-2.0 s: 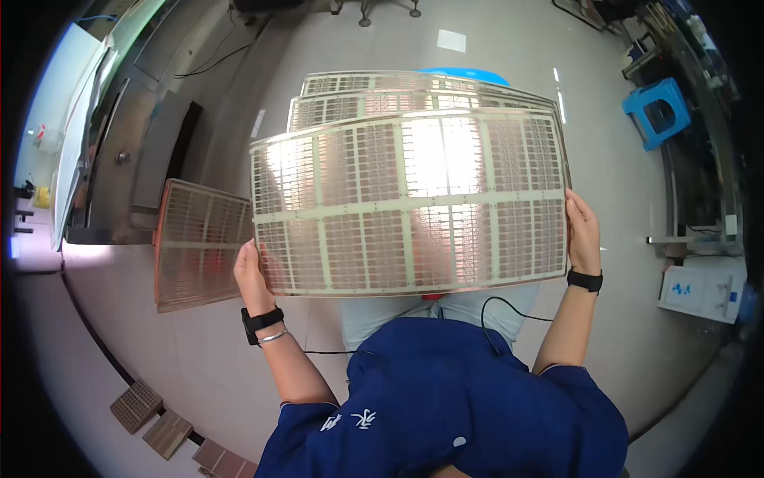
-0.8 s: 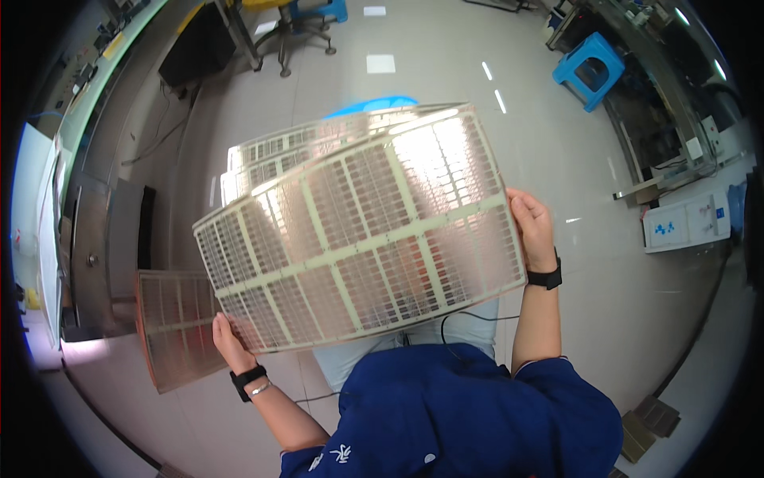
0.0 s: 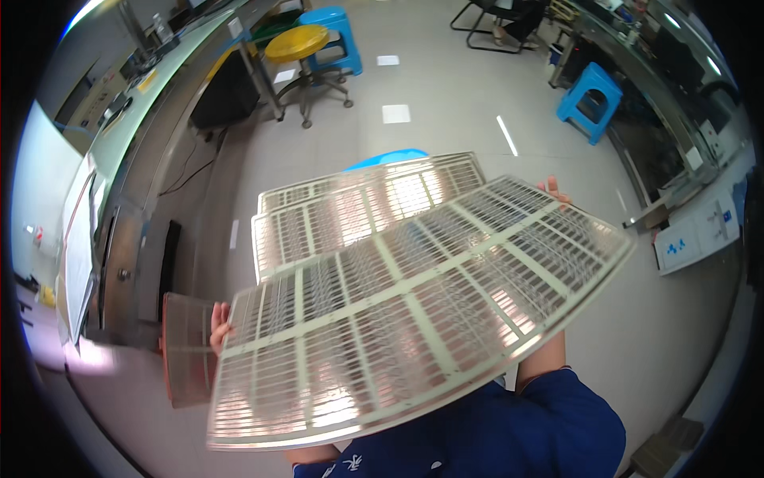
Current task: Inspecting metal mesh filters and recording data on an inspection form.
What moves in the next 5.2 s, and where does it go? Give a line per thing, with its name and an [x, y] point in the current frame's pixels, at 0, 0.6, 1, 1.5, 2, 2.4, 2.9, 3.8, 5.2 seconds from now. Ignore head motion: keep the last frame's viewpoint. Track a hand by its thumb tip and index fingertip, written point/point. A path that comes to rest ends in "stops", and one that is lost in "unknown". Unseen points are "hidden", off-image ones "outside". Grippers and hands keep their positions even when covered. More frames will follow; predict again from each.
copper and green mesh panel: [401, 290] [410, 281] [434, 268] [447, 267] [454, 245] [443, 243] [387, 244] [343, 253] [275, 347]
left hand: [225, 343]/[213, 329] [273, 327]/[280, 306] [315, 320]/[318, 291] [343, 328]/[346, 295] [377, 349]/[385, 318] [386, 336]/[405, 323] [306, 345]/[316, 339] [267, 365]/[269, 360] [291, 383]/[293, 374]
right hand: [564, 209]/[551, 194] [551, 218]/[525, 209] [521, 238]/[496, 233] [518, 247]/[495, 243] [526, 242]/[503, 235] [521, 238]/[498, 231] [568, 218]/[548, 210] [485, 204]/[464, 187] [293, 357]/[275, 354]

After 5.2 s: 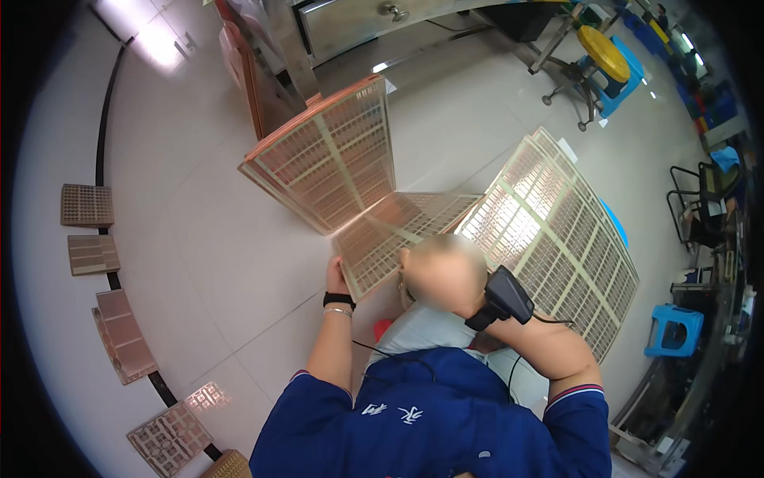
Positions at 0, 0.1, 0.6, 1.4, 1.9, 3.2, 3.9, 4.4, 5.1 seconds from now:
copper and green mesh panel: [392, 227] [375, 228] [348, 163] stops
copper and green mesh panel: [549, 245] [549, 245] [549, 245] [588, 260] [593, 270] [604, 298] [603, 307] [602, 309] [586, 306]
left hand: [340, 255]/[350, 251] [338, 250]/[344, 247] [370, 215]/[379, 205] [450, 225]/[446, 208] [432, 214]/[444, 224] [386, 211]/[391, 228] [387, 212]/[390, 229] [392, 211]/[396, 226] [396, 214]/[400, 229]
right hand: [426, 266]/[413, 246] [423, 269]/[405, 244] [521, 275]/[522, 248] [602, 347]/[609, 337] [604, 351]/[610, 341] [629, 348]/[629, 335] [628, 352]/[630, 338] [624, 351]/[625, 339] [619, 354]/[616, 346]

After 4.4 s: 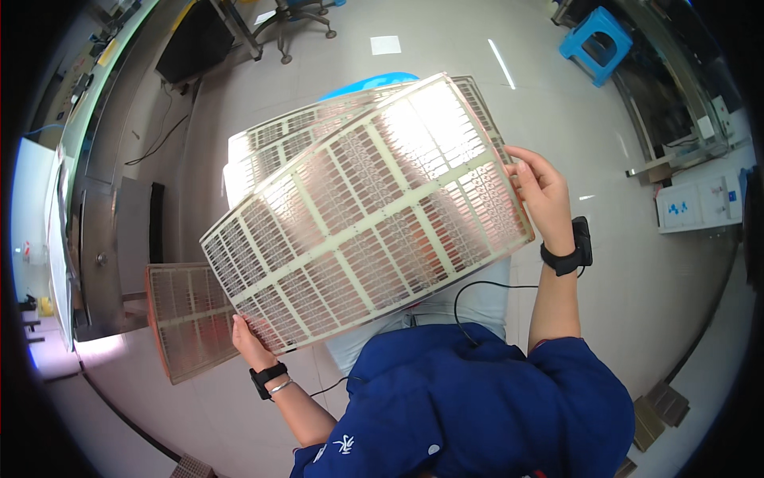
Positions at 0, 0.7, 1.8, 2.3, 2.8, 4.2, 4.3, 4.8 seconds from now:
copper and green mesh panel: [365, 223] [348, 247] [376, 261] [337, 267] [295, 232] [322, 210] [321, 210] [353, 209]
left hand: [233, 315]/[247, 316] [237, 313]/[250, 316] [255, 307]/[240, 299] [218, 294]/[207, 275] [210, 307]/[207, 279] [275, 281]/[279, 255] [277, 286]/[273, 256] [260, 282]/[276, 245]
right hand: [520, 165]/[508, 152] [530, 163]/[521, 159] [607, 147]/[588, 123] [572, 156]/[542, 140] [516, 165]/[483, 161] [465, 212]/[446, 206] [468, 213]/[451, 216] [470, 184]/[451, 175]

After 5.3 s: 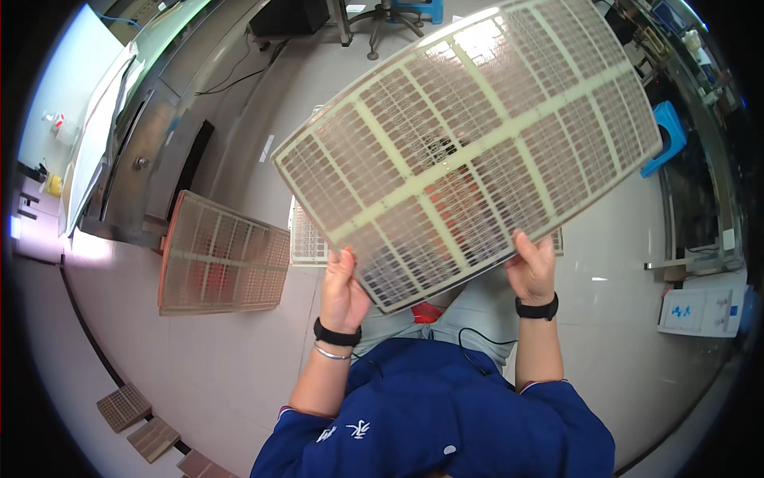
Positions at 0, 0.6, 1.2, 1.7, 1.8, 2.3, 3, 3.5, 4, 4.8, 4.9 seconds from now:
copper and green mesh panel: [468, 154] [421, 201] [410, 220] [424, 216] [428, 215] [424, 217] [424, 227] [409, 232] [404, 229] [416, 232] [409, 229]
left hand: [342, 255]/[350, 235] [269, 258]/[274, 250] [259, 266]/[268, 261] [257, 265]/[267, 259] [258, 265]/[267, 259] [256, 264]/[261, 258] [257, 263]/[266, 258] [256, 260]/[271, 260] [241, 258]/[272, 257] unknown
right hand: [533, 232]/[530, 204] [612, 229]/[598, 209] [566, 225]/[555, 218] [575, 223]/[554, 219] [577, 223]/[555, 218] [576, 224]/[554, 220] [579, 225]/[562, 233] [573, 226]/[564, 221] [582, 223]/[572, 219] stops

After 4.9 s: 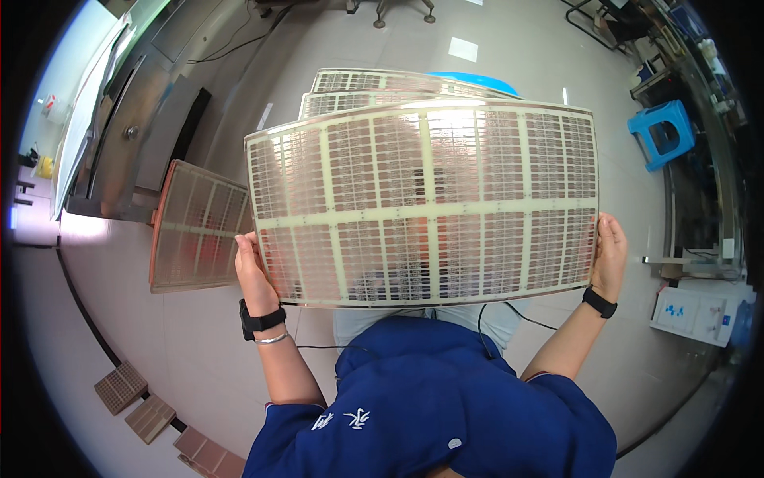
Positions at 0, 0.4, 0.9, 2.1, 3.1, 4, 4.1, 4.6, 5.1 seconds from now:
copper and green mesh panel: [427, 210] [442, 210] [451, 211] [378, 231] [374, 143] [419, 192] [413, 190] [381, 196] [290, 227]
left hand: [237, 236]/[268, 236] [240, 236]/[262, 239] [240, 236]/[255, 234] [232, 250]/[254, 218] [327, 259]/[334, 221] [302, 269]/[295, 236] [299, 268]/[292, 236] [281, 274]/[286, 247] [284, 284]/[291, 266]
right hand: [604, 218]/[594, 216] [606, 221]/[598, 226] [607, 222]/[598, 219] [609, 219]/[592, 195] [590, 222]/[573, 205] [572, 208]/[551, 194] [569, 201]/[547, 189] [542, 184]/[523, 178] [377, 206]/[366, 193]

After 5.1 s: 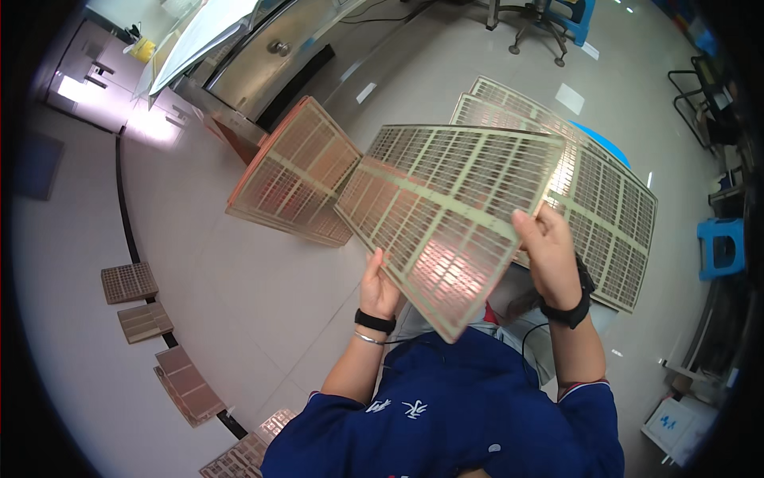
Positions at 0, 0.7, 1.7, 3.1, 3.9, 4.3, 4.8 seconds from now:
copper and green mesh panel: [439, 201] [384, 221] [326, 187] stops
copper and green mesh panel: [573, 197] [573, 197] [552, 192] [567, 205] [553, 229] [553, 229] [563, 224]
left hand: [376, 253]/[388, 239] [347, 259]/[352, 254] [396, 200]/[414, 197] [419, 213]/[410, 220] [412, 234]/[427, 251] [412, 229]/[432, 234] [376, 232]/[396, 241]
right hand: [522, 214]/[510, 200] [520, 226]/[501, 193] [649, 270]/[654, 256] [636, 275]/[645, 262] [651, 281]/[657, 270] [654, 279]/[658, 269] [664, 285]/[666, 273]

